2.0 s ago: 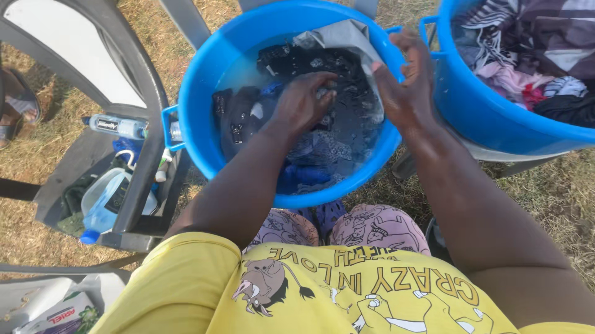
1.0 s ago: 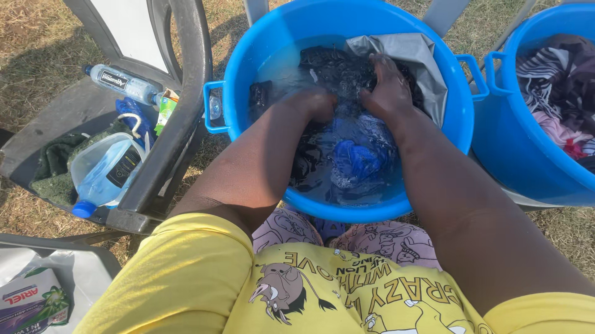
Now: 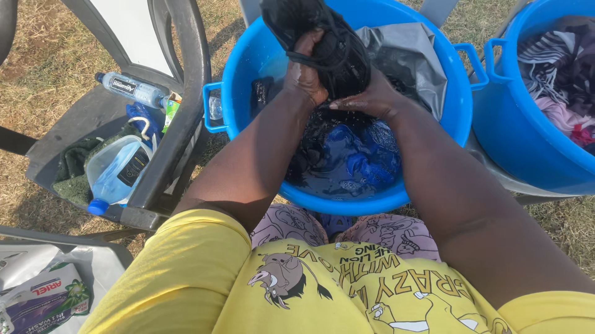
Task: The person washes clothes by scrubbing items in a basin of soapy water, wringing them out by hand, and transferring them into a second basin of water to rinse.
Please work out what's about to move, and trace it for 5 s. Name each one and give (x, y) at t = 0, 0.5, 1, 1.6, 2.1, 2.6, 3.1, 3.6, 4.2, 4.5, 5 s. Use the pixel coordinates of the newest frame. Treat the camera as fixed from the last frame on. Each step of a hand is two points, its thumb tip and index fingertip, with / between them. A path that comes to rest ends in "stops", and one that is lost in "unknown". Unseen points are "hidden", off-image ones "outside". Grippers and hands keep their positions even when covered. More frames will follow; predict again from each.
large black garment: (325, 46) (397, 58) (361, 52) (349, 41) (345, 47) (507, 57) outside stops
grey garment: (414, 54) (414, 54) (414, 54) (414, 54) (414, 54) (414, 54) (414, 54) (405, 68) (348, 67) (344, 57) (365, 62)
left hand: (325, 36)/(338, 31) (382, 103)/(364, 33) (370, 77)/(373, 70) (355, 58)/(352, 48) (361, 64)/(359, 56) (449, 75)/(435, 85) (496, 144)/(493, 116) (350, 95)/(337, 82) (364, 76)/(362, 56) (349, 55)/(335, 39) (371, 70)/(360, 37)
right hand: (340, 106)/(347, 60) (393, 60)/(420, 19) (417, 49)/(383, 23) (333, 100)/(339, 99) (353, 87)/(353, 67) (498, 84)/(495, 75) outside (385, 83)/(418, 68) (352, 89)/(374, 61) (372, 79)/(421, 40) (362, 87)/(379, 60)

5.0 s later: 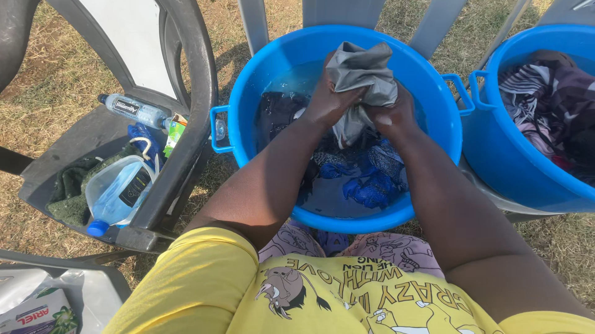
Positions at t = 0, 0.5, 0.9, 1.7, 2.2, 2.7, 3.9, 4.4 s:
grey garment: (361, 82) (359, 79) (391, 64) (545, 69) (535, 90) stops
small black garment: hidden hidden hidden hidden (375, 116) (323, 131) (350, 71) (342, 89)
left hand: (364, 87)/(353, 56) (371, 123)/(370, 119) (376, 125)/(368, 108) (461, 150)/(472, 120) (370, 128)/(369, 105) (292, 100)/(294, 91) (343, 67)/(337, 51) (302, 43)/(329, 41)
right hand: (356, 101)/(371, 77) (379, 83)/(389, 74) (395, 78)/(416, 70) (558, 91)/outside (376, 132)/(387, 98) (346, 137)/(348, 120) (380, 79)/(393, 58) (373, 80)/(357, 80)

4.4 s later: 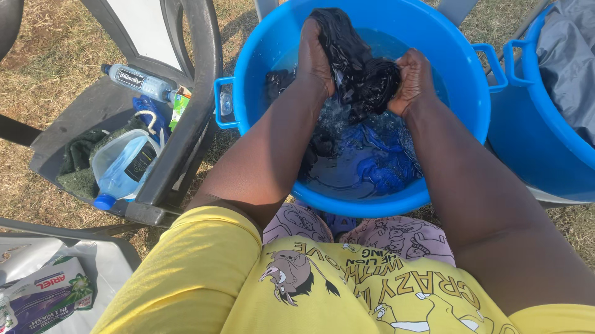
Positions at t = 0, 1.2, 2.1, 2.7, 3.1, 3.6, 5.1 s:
small black garment: (358, 70) (358, 62) outside outside (576, 114) (587, 102) hidden
black garment with white label: (281, 88) (281, 88) (281, 88) (281, 88) (281, 88) (281, 88) (318, 87)
left hand: (315, 19)/(345, 17) (375, 61)/(359, 34) (578, 139)/(580, 106) (585, 137)/(558, 114) (581, 134)/(554, 114) (584, 137)/(557, 116) (372, 72)/(366, 58)
right hand: (391, 60)/(374, 60) (348, 94)/(348, 89) (564, 139)/outside (586, 135)/outside (530, 112)/(537, 75) (550, 117)/(570, 94) unknown

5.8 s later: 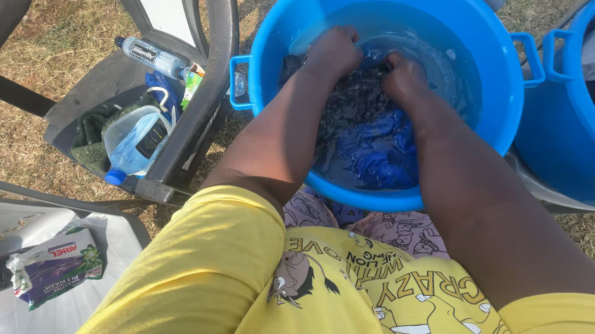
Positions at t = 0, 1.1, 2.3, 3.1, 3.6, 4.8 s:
black garment with white label: (351, 93) (374, 70) (377, 67) (417, 37) (418, 25) (396, 44)
left hand: (358, 52)/(353, 37) (342, 6)/(339, 4) (339, 75)/(335, 66) (405, 62)/outside (373, 60)/(373, 32) (389, 51)/(388, 28)
right hand: (388, 76)/(382, 61) (414, 44)/(423, 37) (404, 74)/(426, 54) (417, 27)/(428, 5) (466, 16)/outside (380, 74)/(402, 15)

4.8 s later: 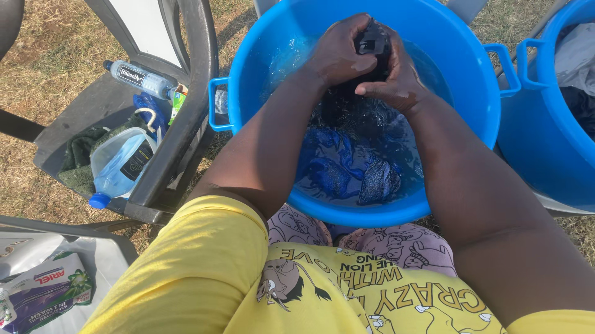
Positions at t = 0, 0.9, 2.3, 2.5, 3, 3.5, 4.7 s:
black garment with white label: (367, 56) (396, 72) (415, 59) (409, 46) (407, 41) (471, 48) (449, 59)
left hand: (367, 61)/(365, 40) (394, 104)/(395, 95) (394, 100)/(395, 86) (394, 79)/(402, 49) (410, 57)/(392, 6) (375, 95)/(377, 84) (406, 94)/(412, 75)
right hand: (359, 83)/(376, 27) (424, 46)/(413, 41) (427, 42)/(413, 42) (427, 54)/(390, 33) (360, 67)/(365, 48) (440, 14)/(441, 2) (388, 63)/(390, 54)

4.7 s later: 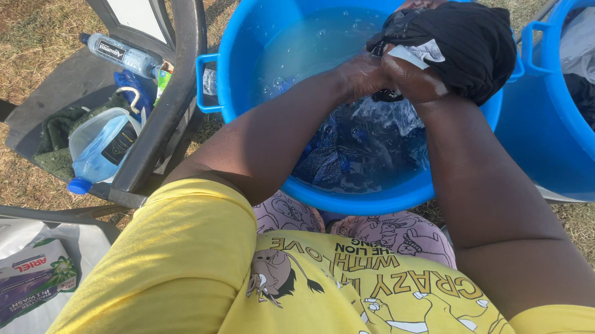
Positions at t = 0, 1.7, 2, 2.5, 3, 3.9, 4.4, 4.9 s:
black garment with white label: (451, 51) outside outside outside outside outside hidden hidden
blue patterned garment: (321, 156) (341, 123) (345, 95) (359, 87) (382, 75) (353, 71) (378, 34) (400, 44)
left hand: (404, 86)/(410, 66) (354, 104)/(356, 78) unknown
right hand: (387, 54)/(388, 44) (358, 116)/(355, 82) (404, 63)/(405, 46) unknown

